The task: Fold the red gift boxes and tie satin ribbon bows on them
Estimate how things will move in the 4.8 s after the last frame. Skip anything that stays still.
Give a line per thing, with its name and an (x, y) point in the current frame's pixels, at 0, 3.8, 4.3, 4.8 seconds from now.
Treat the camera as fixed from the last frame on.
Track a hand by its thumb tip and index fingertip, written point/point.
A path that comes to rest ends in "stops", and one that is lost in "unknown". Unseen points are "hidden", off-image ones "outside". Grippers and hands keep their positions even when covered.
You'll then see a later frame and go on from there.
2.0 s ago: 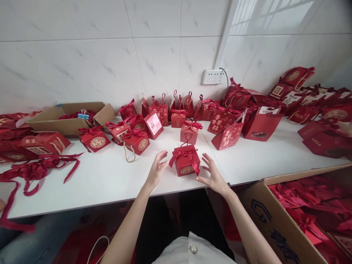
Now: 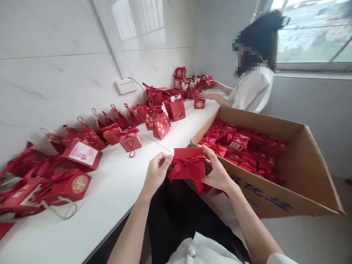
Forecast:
red gift box with satin ribbon and gold cord handles: hidden (99, 190) (121, 187) (120, 188)
left hand: (173, 155)/(169, 165) (102, 195)/(77, 187) (100, 201)/(98, 198) (110, 191)/(113, 196)

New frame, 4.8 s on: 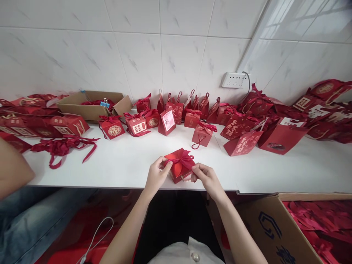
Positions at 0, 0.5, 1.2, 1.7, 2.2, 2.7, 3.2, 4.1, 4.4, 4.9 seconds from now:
red gift box with satin ribbon and gold cord handles: (179, 166) (188, 176) (202, 182) (203, 182) (196, 179) (189, 178) (184, 171) (182, 170) (184, 170) (184, 172)
left hand: (172, 161)/(170, 166) (186, 166)/(186, 158) (200, 179)/(196, 164) (200, 175)/(197, 164) (190, 161)/(190, 166) (178, 153)/(171, 168) (174, 158)/(172, 170) (165, 157)/(163, 159) (187, 133)/(183, 130) (190, 121)/(189, 118)
right hand: (191, 165)/(194, 175) (195, 158)/(198, 168) (223, 143)/(226, 156) (228, 120)/(227, 138) (206, 166)/(202, 166) (235, 135)/(233, 141) (229, 136)/(229, 141) (230, 139)/(233, 147) (221, 142)/(223, 147) (198, 115)/(202, 120)

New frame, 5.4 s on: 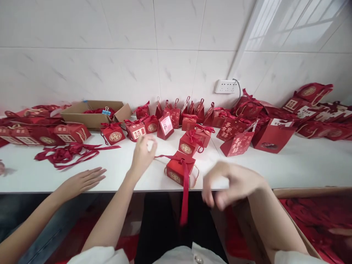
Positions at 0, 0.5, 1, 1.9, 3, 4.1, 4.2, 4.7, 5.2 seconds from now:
red gift box with satin ribbon and gold cord handles: (180, 169) (186, 172) (186, 171) (186, 173) (188, 179) (187, 178) (187, 178) (185, 175) (184, 176)
left hand: (157, 143)/(157, 142) (179, 170)/(173, 173) (177, 167)/(172, 174) (172, 170)/(166, 179) (181, 172)/(183, 171) (189, 162)/(190, 163) (188, 162)/(188, 162) (184, 171)/(185, 170) (182, 167)/(186, 174)
right hand: (209, 199)/(204, 197) (190, 171)/(195, 173) (194, 172)/(203, 179) (200, 170)/(204, 177) (190, 168)/(188, 166) (187, 169)/(186, 172) (187, 168)/(186, 171) (186, 167)/(185, 168) (186, 166)/(185, 168)

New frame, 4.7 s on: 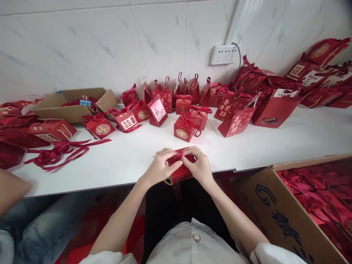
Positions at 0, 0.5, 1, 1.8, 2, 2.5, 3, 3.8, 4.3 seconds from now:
left hand: (180, 160)/(181, 159) (178, 157)/(183, 163) (176, 156)/(183, 161) (171, 166)/(173, 166) (172, 167)/(173, 169) (173, 167)/(173, 168) (173, 164)/(173, 168) (169, 163)/(169, 169) unknown
right hand: (182, 156)/(181, 157) (182, 155)/(181, 157) (184, 161)/(183, 162) (197, 158)/(194, 163) (198, 157)/(196, 161) (172, 157)/(173, 161) (189, 169)/(194, 168) (196, 161)/(196, 164) (198, 158)/(199, 167)

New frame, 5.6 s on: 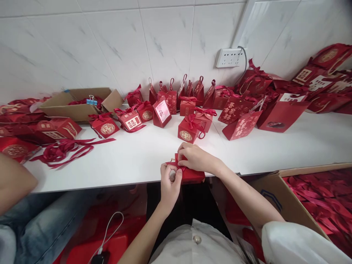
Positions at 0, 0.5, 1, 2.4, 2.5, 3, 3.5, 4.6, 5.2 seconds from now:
left hand: (179, 169)/(179, 174) (180, 169)/(180, 174) (178, 168)/(176, 176) (177, 167)/(173, 174) (177, 167)/(174, 174) (178, 169)/(176, 170) (178, 170)/(190, 162) (178, 169)/(190, 156) (178, 165)/(172, 175)
right hand: (180, 162)/(179, 164) (178, 158)/(175, 159) (181, 149)/(180, 151) (210, 159)/(213, 170) (209, 153)/(211, 164) (181, 156)/(182, 159) (189, 143)/(191, 147) (195, 162)/(204, 166) (198, 159)/(202, 167)

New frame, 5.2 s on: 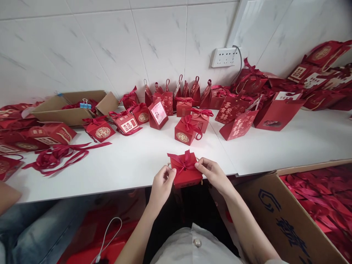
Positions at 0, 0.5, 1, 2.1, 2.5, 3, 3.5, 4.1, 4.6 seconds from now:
red gift box with satin ribbon and gold cord handles: (185, 170) (186, 170) (187, 170) (187, 165) stops
left hand: (175, 168)/(169, 179) (173, 168)/(171, 177) (173, 167)/(170, 176) (180, 154)/(184, 156) (185, 157)/(190, 157) (187, 155)/(190, 155) (173, 155)/(168, 166) (170, 154)/(171, 163) (172, 155)/(173, 162)
right hand: (195, 162)/(200, 170) (200, 161)/(204, 169) (202, 161)/(206, 170) (203, 158)/(202, 172) (196, 163)/(199, 175) (198, 170)/(202, 183) (189, 143)/(194, 150) (197, 148)/(198, 155) (205, 165)/(199, 149)

